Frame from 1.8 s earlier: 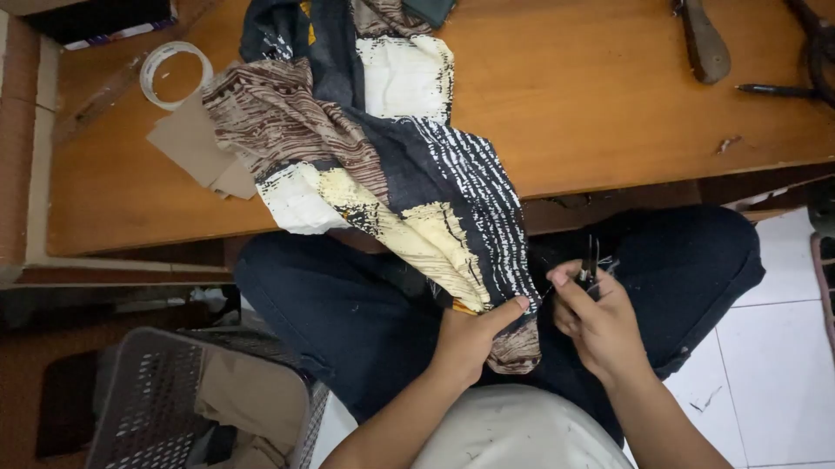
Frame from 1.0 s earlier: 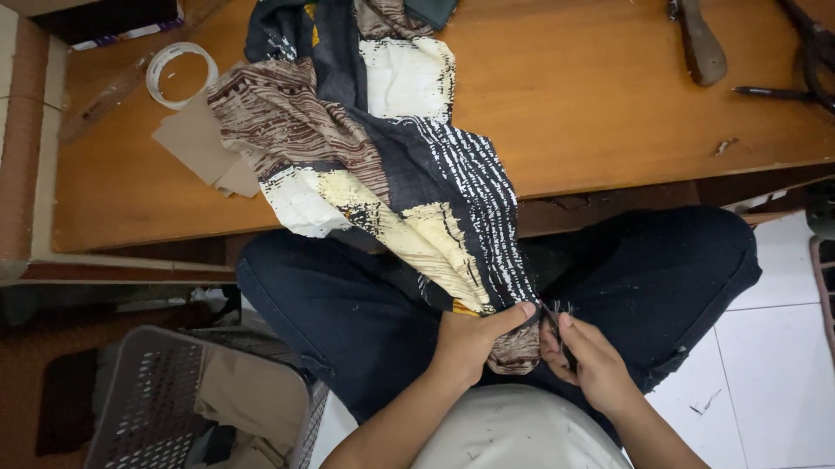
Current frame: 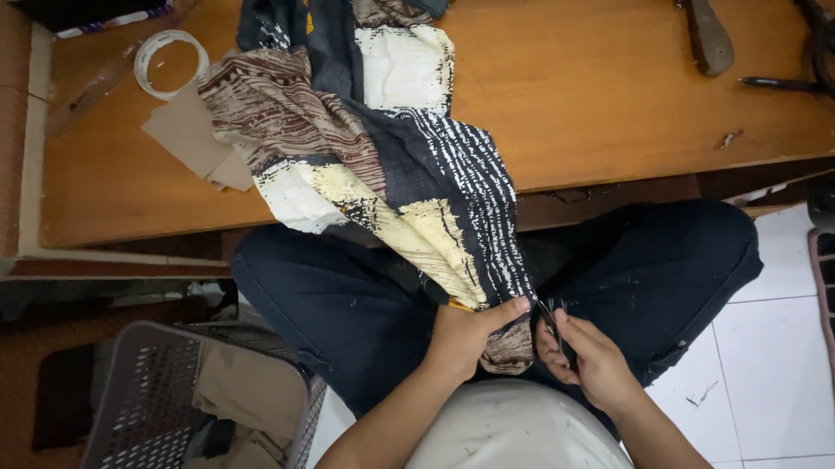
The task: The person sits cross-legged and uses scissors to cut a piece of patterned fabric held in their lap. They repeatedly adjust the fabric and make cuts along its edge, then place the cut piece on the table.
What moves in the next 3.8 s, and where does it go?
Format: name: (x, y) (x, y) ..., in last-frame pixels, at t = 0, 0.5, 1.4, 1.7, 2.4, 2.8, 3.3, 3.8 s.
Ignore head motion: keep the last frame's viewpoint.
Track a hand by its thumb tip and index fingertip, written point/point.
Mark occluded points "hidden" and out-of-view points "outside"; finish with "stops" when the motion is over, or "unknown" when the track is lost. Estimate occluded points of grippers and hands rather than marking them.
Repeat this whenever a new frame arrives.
small black thread snips: (556, 331) (553, 326) (549, 301) (551, 266) (563, 253) (578, 249) (551, 307) (537, 309)
left hand: (526, 303)/(492, 257) (528, 298)/(490, 254) (515, 292)/(500, 260) (520, 298)/(508, 265) (498, 279)/(466, 239) (501, 285)/(485, 258) (518, 289)/(484, 250) (521, 293)/(489, 254)
right hand: (556, 309)/(552, 351) (554, 303)/(552, 346) (556, 283)/(528, 295) (522, 271)/(511, 267) (532, 254)/(530, 263) (549, 249)/(540, 257) (564, 288)/(532, 309) (544, 288)/(512, 285)

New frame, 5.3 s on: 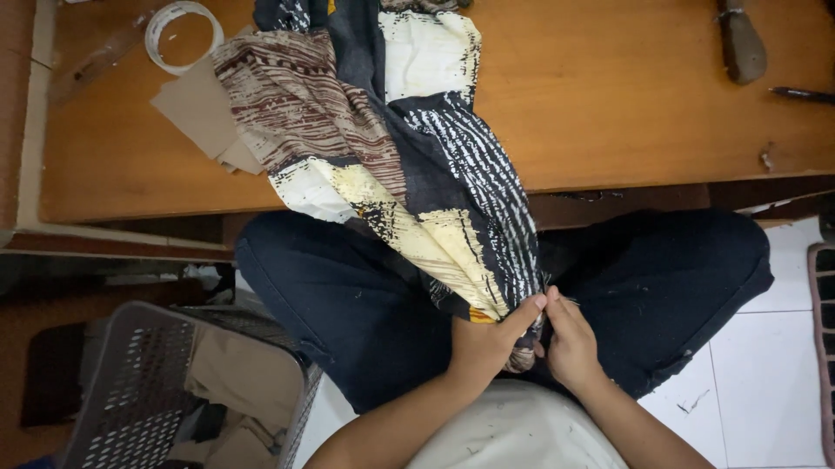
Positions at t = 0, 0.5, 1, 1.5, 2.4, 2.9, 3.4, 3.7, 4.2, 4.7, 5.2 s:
small black thread snips: (545, 313) (547, 306) (546, 296) (547, 289) (543, 279) (542, 273) (541, 268) (543, 265) (540, 259) (540, 256) (539, 250)
right hand: (555, 291)/(535, 321) (555, 283)/(536, 311) (551, 273)/(538, 317) (555, 272)/(546, 306) (549, 261)/(523, 289) (549, 256)/(539, 282) (547, 247)/(510, 265) (552, 247)/(530, 264) (546, 242)/(527, 261) (547, 236)/(508, 252) (544, 232)/(518, 242)

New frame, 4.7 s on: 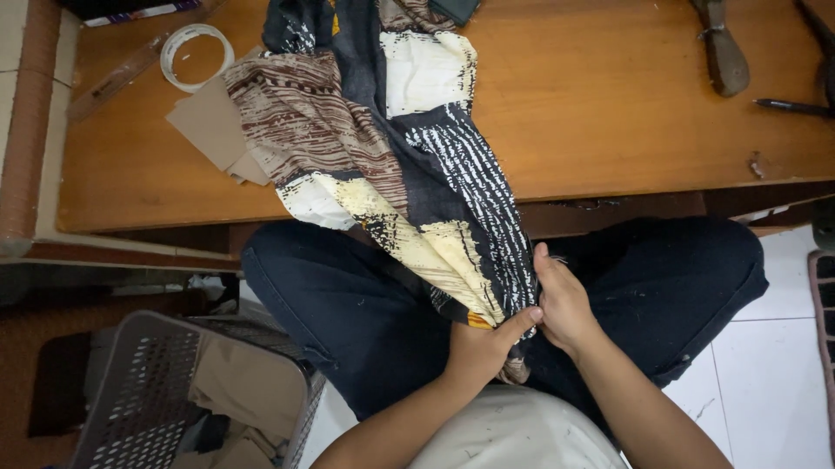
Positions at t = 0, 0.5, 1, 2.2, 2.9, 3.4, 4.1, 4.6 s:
small black thread snips: (535, 264) (534, 259) (530, 253) (525, 238) (521, 234) (521, 231) (516, 228) (572, 253)
left hand: (536, 310)/(500, 260) (537, 312)/(502, 262) (536, 314)/(501, 263) (540, 316)/(502, 260) (540, 318)/(496, 256) (539, 319)/(503, 264) (536, 325)/(493, 266) (512, 311)/(478, 264)
right hand: (541, 245)/(504, 260) (539, 241)/(514, 251) (534, 231)/(501, 249) (528, 217)/(501, 240) (524, 214)/(501, 239) (523, 209)/(493, 231) (519, 211)/(488, 231) (582, 231)/(545, 239)

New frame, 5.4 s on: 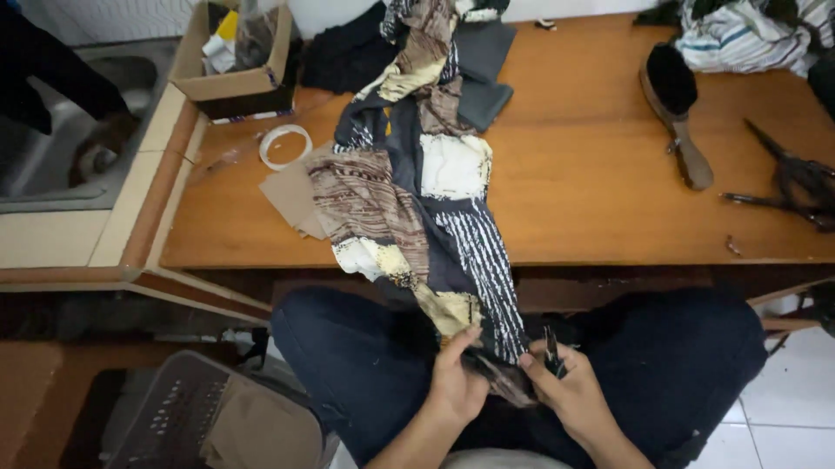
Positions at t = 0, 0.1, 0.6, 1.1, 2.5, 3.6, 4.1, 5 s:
small black thread snips: (553, 356) (554, 358) (557, 345) (541, 338) (530, 329) (534, 326) (531, 323) (527, 316)
left hand: (476, 327)/(478, 306) (471, 313)/(482, 299) (510, 309)/(500, 292) (504, 307)/(496, 292) (512, 310)/(489, 281) (517, 299)/(507, 285) (517, 298)/(507, 286) (510, 291)/(499, 276)
right hand: (524, 355)/(529, 369) (524, 357)/(530, 372) (570, 320)/(535, 344) (541, 312)/(534, 340) (532, 303)/(522, 336) (536, 304)/(527, 333) (534, 300)/(522, 328) (532, 295)/(522, 326)

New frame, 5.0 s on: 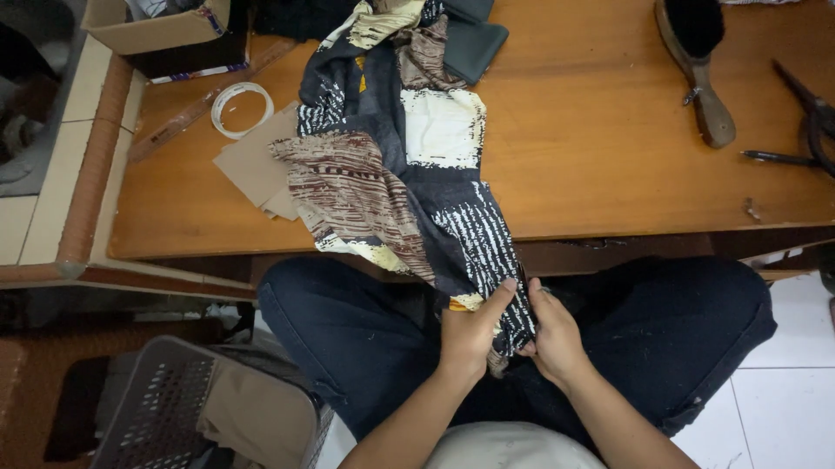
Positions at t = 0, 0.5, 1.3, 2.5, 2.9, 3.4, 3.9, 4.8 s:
small black thread snips: (528, 302) (528, 300) (525, 295) (524, 290) (525, 291) (525, 294) (522, 289) (523, 284)
left hand: (512, 282)/(498, 262) (520, 292)/(483, 260) (514, 289)/(478, 258) (515, 294)/(478, 258) (519, 295)/(480, 261) (518, 295)/(482, 262) (520, 297)/(485, 261) (516, 297)/(495, 268)
right hand: (534, 279)/(524, 313) (529, 272)/(525, 298) (527, 268)/(506, 296) (529, 265)/(505, 296) (531, 272)/(513, 293) (529, 276)/(511, 294) (529, 275)/(513, 291) (527, 268)/(505, 276)

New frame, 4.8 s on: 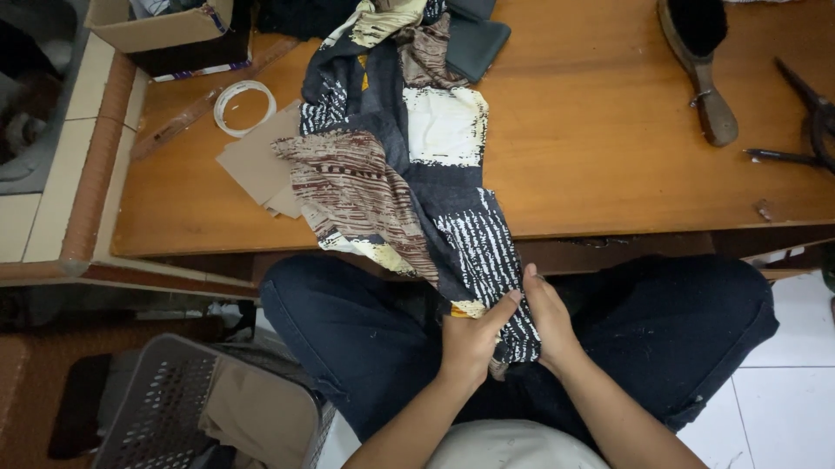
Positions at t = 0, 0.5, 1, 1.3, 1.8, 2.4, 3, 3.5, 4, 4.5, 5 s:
patterned patchwork fabric: (414, 182) (413, 183) (414, 183) (412, 184) (413, 184) (413, 185) (414, 187) (413, 200) (410, 192) (411, 184) (420, 187)
small black thread snips: (524, 281) (523, 279) (525, 285) (522, 283) (523, 283) (521, 280) (524, 277) (535, 317) (546, 321) (545, 301) (548, 307)
left hand: (517, 294)/(496, 265) (517, 294)/(498, 265) (516, 295)/(495, 263) (515, 295)/(496, 265) (516, 296)/(502, 269) (514, 298)/(500, 271) (507, 314)/(491, 282) (441, 375)/(408, 398) (407, 291)/(354, 264) (384, 295)/(403, 279) (474, 295)/(457, 266)
right hand: (529, 265)/(506, 274) (530, 262)/(492, 271) (528, 270)/(508, 279) (527, 266)/(501, 278) (526, 267)/(507, 275) (528, 263)/(496, 280) (498, 277)/(496, 284) (509, 317)/(500, 311) (517, 321)/(504, 312) (519, 300)/(516, 293) (523, 309)/(522, 313)

